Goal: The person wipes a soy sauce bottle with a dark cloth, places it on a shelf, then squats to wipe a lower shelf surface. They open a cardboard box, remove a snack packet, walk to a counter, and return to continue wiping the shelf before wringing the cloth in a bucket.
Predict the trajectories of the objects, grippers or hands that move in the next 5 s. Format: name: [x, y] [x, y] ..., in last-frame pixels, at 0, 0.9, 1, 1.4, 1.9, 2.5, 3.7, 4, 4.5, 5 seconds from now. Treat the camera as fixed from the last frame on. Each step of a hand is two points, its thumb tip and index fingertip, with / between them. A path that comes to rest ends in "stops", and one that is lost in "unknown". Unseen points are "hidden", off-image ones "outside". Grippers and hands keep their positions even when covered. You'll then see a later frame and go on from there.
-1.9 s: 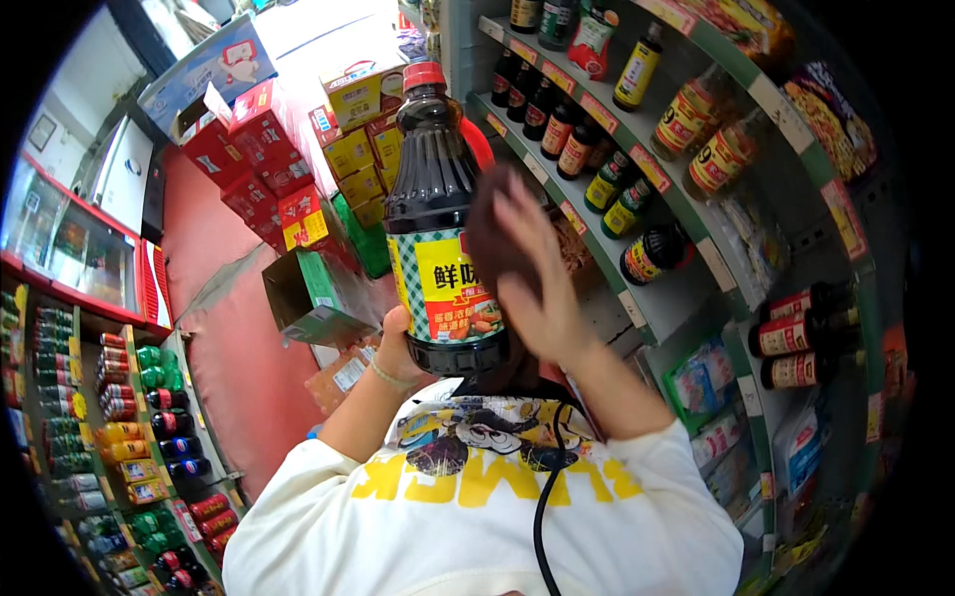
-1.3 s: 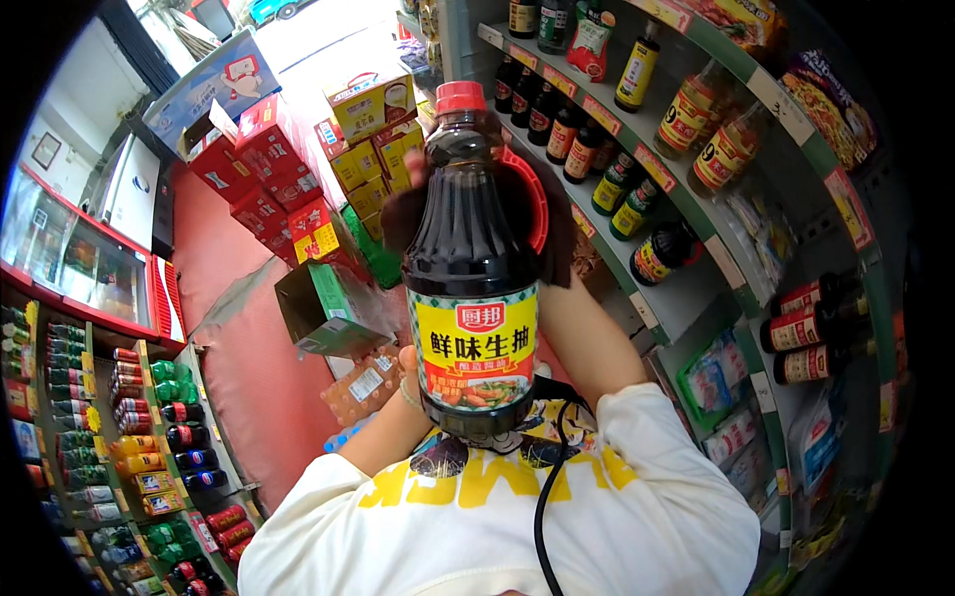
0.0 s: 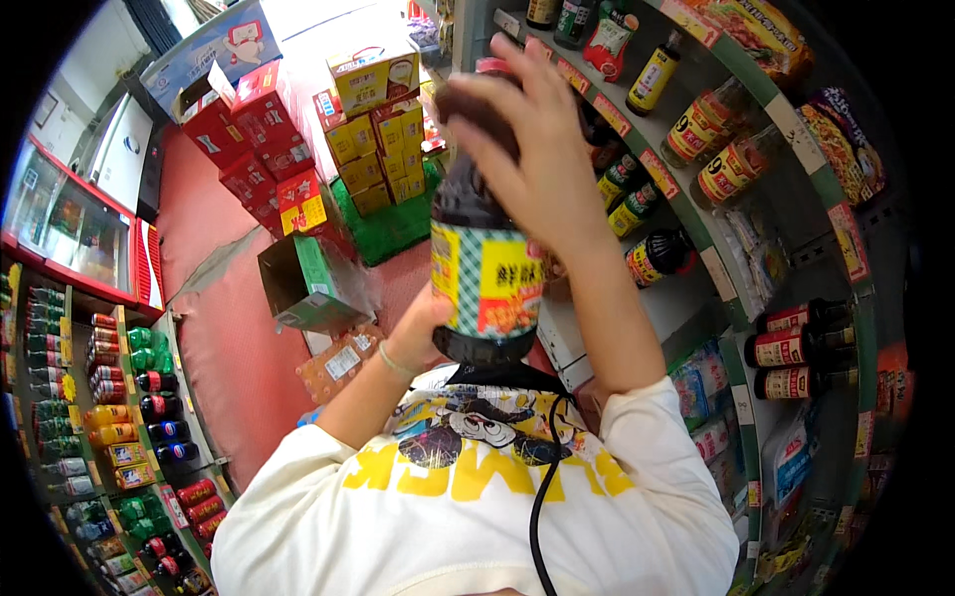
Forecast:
large soy sauce bottle with red cap and handle: [486, 246] [471, 233] [462, 212] [508, 208] [497, 239] [469, 267] [546, 266] [619, 300] [623, 308] [549, 232]
dark brown cloth: [475, 116] [546, 252] [536, 289] [485, 342] [517, 309] [552, 270] [588, 383] [608, 407] [615, 405] [660, 256]
left hand: [440, 298]/[498, 262] [430, 316]/[493, 276] [433, 302]/[472, 248] [501, 322]/[466, 217] [520, 249]/[462, 186] [492, 274]/[465, 240] [554, 210]/[547, 197] [635, 234]/[627, 224] [633, 263]/[640, 229] [485, 173]/[515, 173]
right hand: [458, 155]/[457, 109] [538, 194]/[519, 184] [544, 236]/[516, 232] [569, 259]/[510, 246] [584, 251]/[539, 230] [577, 242]/[566, 228] [642, 312]/[591, 305] [670, 350]/[629, 338] [692, 349]/[653, 327] [635, 285]/[660, 232]

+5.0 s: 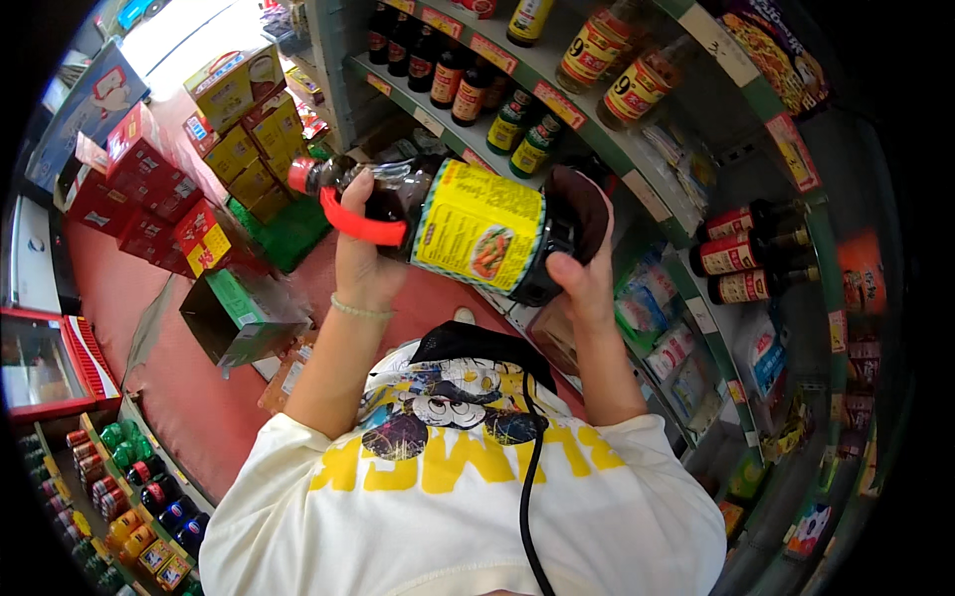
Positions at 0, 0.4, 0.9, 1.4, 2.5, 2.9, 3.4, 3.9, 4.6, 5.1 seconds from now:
large soy sauce bottle with red cap and handle: [448, 219] [395, 240] [380, 269] [327, 233] [462, 244] [507, 271] [530, 268] [505, 240] [503, 224] [471, 226]
dark brown cloth: [582, 212] [547, 204] [314, 203] [424, 272] [523, 348] [558, 372] [567, 375] [557, 345] [528, 330] [519, 335]
left hand: [358, 174]/[393, 160] [299, 212]/[339, 189] [304, 236]/[325, 205] [238, 237]/[264, 205] [391, 234]/[432, 179] [435, 254]/[479, 205] [463, 228]/[494, 186] [430, 168]/[461, 167] [448, 169]/[453, 161] [404, 155]/[423, 150]
right hand: [560, 255]/[575, 181] [594, 174]/[566, 144] [328, 196]/[302, 188] [445, 236]/[443, 179] [580, 289]/[533, 263] [614, 312]/[575, 286] [633, 308]/[593, 292] [610, 268]/[566, 257] [593, 289]/[564, 256] [583, 247]/[527, 244]

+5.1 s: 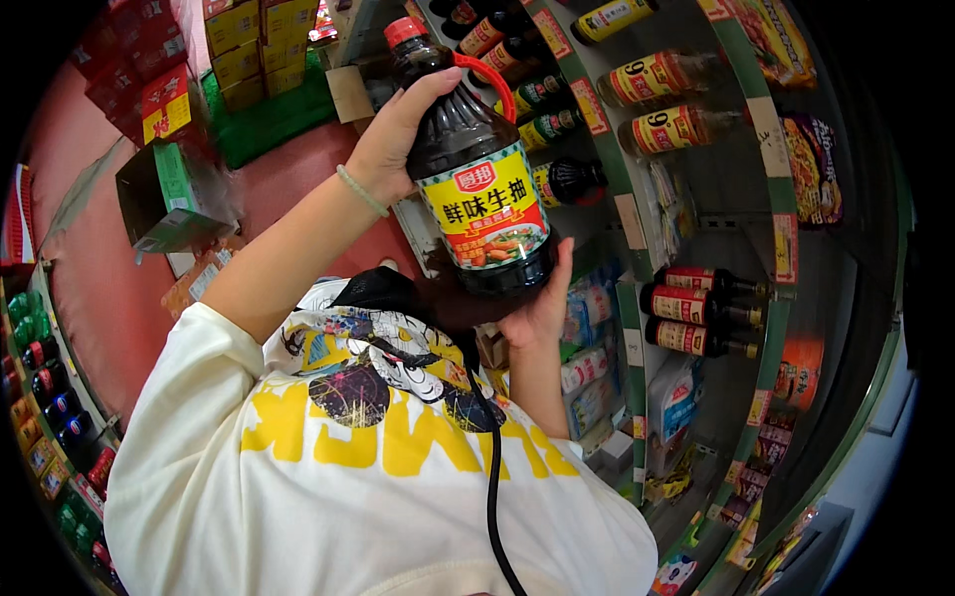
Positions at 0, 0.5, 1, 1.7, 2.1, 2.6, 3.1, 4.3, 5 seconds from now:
large soy sauce bottle with red cap and handle: [475, 176] [460, 172] [461, 179] [501, 171] [506, 173] [510, 174] [529, 179] [523, 216] [483, 216]
dark brown cloth: [475, 304] [540, 269] [531, 278] [468, 295] [465, 292] [463, 292] [470, 296] [460, 290] [484, 277]
left hand: [449, 74]/[464, 80] [445, 84]/[451, 95] [452, 96]/[451, 105] [497, 104]/[498, 105] [520, 110]/[509, 110] [527, 106]/[506, 108] [479, 74]/[513, 110] [516, 212]/[524, 169] [493, 222]/[484, 168]
right hand: [572, 241]/[514, 217] [489, 284]/[539, 221] [501, 286]/[535, 227] [570, 254]/[510, 224] [562, 255]/[498, 226] [555, 249]/[490, 224] [554, 249]/[480, 228] [558, 258]/[514, 221] [530, 249]/[500, 239]

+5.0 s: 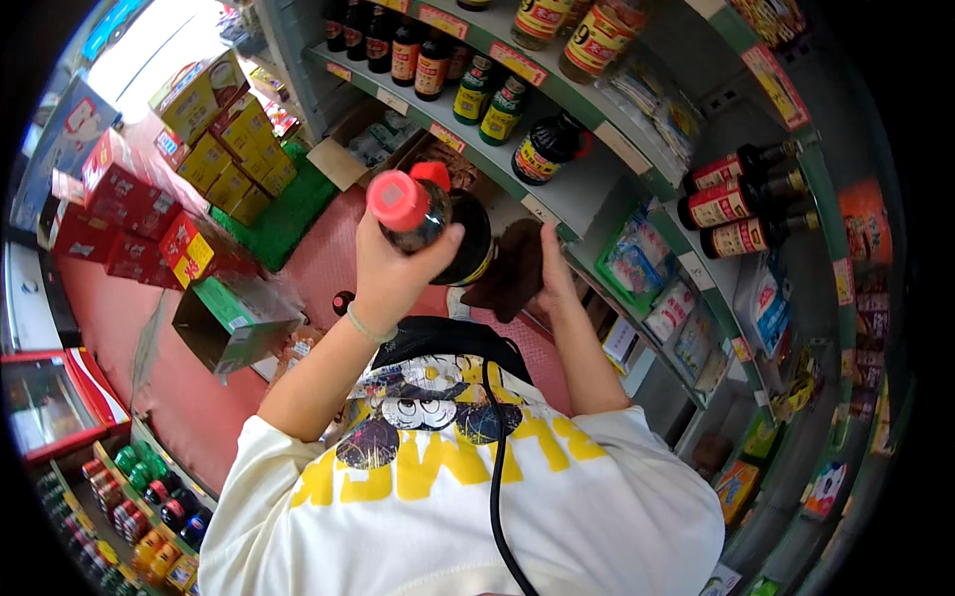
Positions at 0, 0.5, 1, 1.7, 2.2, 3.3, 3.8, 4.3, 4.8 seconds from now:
large soy sauce bottle with red cap and handle: [440, 231] [548, 275] [592, 236] [598, 167] [589, 158] [585, 165] [593, 165] hidden hidden
dark brown cloth: [510, 271] [572, 306] [596, 312] [585, 215] [597, 207] [557, 257] [441, 269] [401, 311] [397, 308]
left hand: [456, 230]/[423, 187] [529, 308]/[553, 256] [565, 260]/[606, 230] [385, 317]/[370, 289] [393, 348]/[386, 326] [558, 271]/[551, 228] [448, 289]/[421, 253] [411, 327]/[373, 298] [407, 325]/[368, 295]
right hand: [538, 225]/[510, 228] [561, 286]/[557, 233] [603, 261]/[604, 252] [619, 183]/[628, 182] [630, 144]/[634, 147] [579, 230]/[560, 234] [573, 178]/[602, 172] [576, 146]/[591, 134] [584, 143]/[591, 135]

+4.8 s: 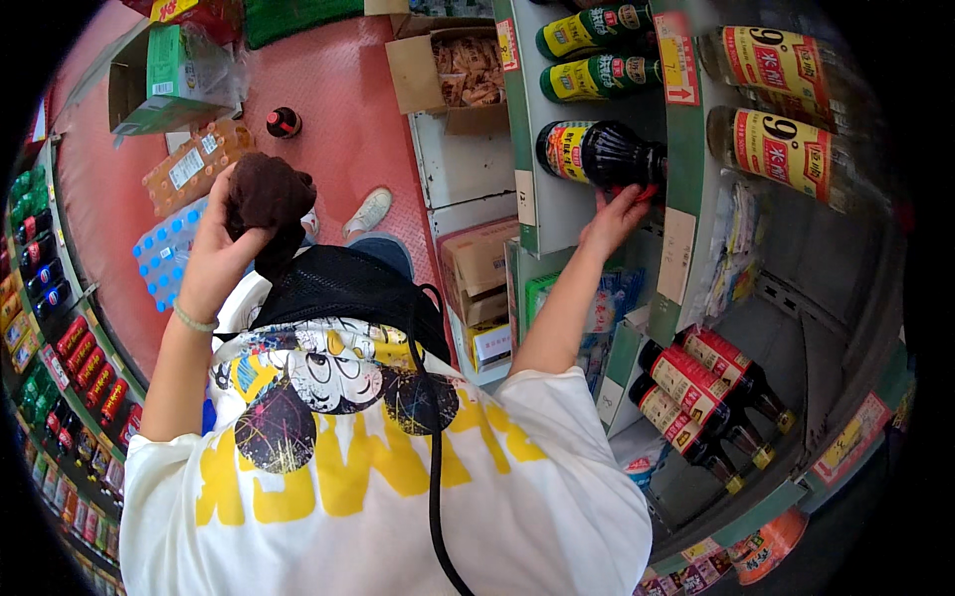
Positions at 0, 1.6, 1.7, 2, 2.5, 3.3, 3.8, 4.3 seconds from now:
dark brown cloth: [270, 201] [385, 209] [386, 212] [388, 231] [307, 101] hidden hidden [82, 234]
large soy sauce bottle with red cap and handle: [284, 122] [284, 122] [284, 122] [283, 122] [235, 110] hidden hidden hidden
left hand: [265, 231]/[251, 162] [296, 147]/[288, 149] [295, 145]/[286, 148] [287, 127]/[290, 131] [240, 122]/[236, 132] unknown
right hand: [635, 189]/[647, 187] [404, 195]/[398, 199] [406, 197]/[400, 201] [408, 219]/[406, 225] [313, 123]/[339, 90] unknown

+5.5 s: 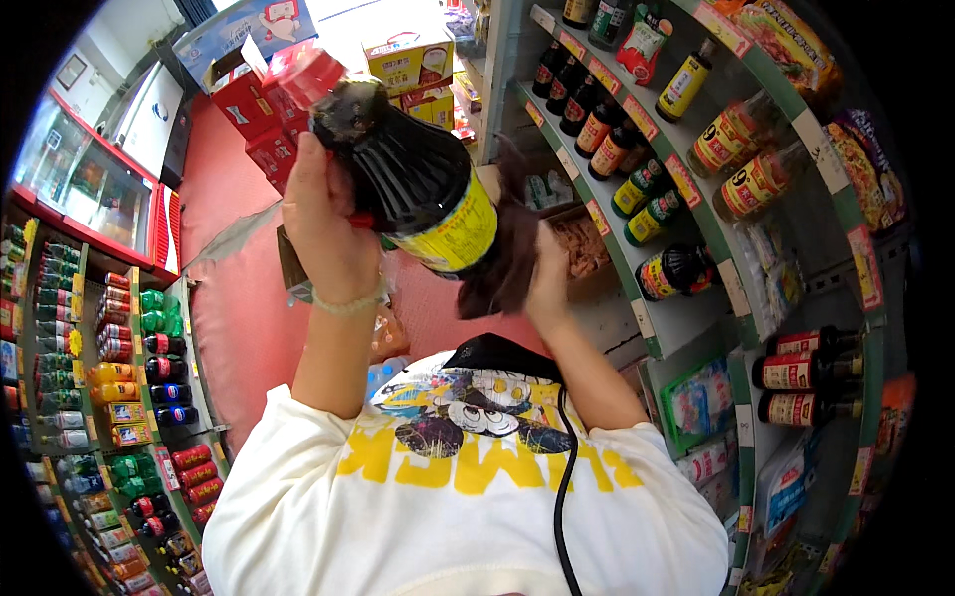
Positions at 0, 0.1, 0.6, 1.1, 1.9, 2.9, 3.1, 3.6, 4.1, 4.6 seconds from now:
dark brown cloth: [504, 246] [511, 274] [517, 123] [426, 249] [530, 266] [550, 283] [602, 201] [398, 125] [438, 130] [593, 292]
large soy sauce bottle with red cap and handle: [410, 179] [403, 185] [434, 227] [381, 193] [423, 222] [429, 187] [411, 213] [446, 244] [458, 246] [527, 242]
left hand: [298, 146]/[325, 150] [285, 152]/[313, 139] [343, 189]/[353, 192] [316, 191]/[329, 210] [313, 163]/[326, 174] [368, 194]/[424, 167] [345, 212]/[423, 180] [389, 242]/[486, 233] [421, 273]/[469, 214] [483, 253]/[527, 216]
right hand: [520, 236]/[513, 203] [539, 237]/[527, 222] outside [482, 194]/[537, 114] [492, 245]/[478, 228] [557, 265]/[592, 206] [617, 197]/[626, 147] [391, 118]/[381, 100] [451, 117]/[447, 108] [610, 257]/[581, 254]

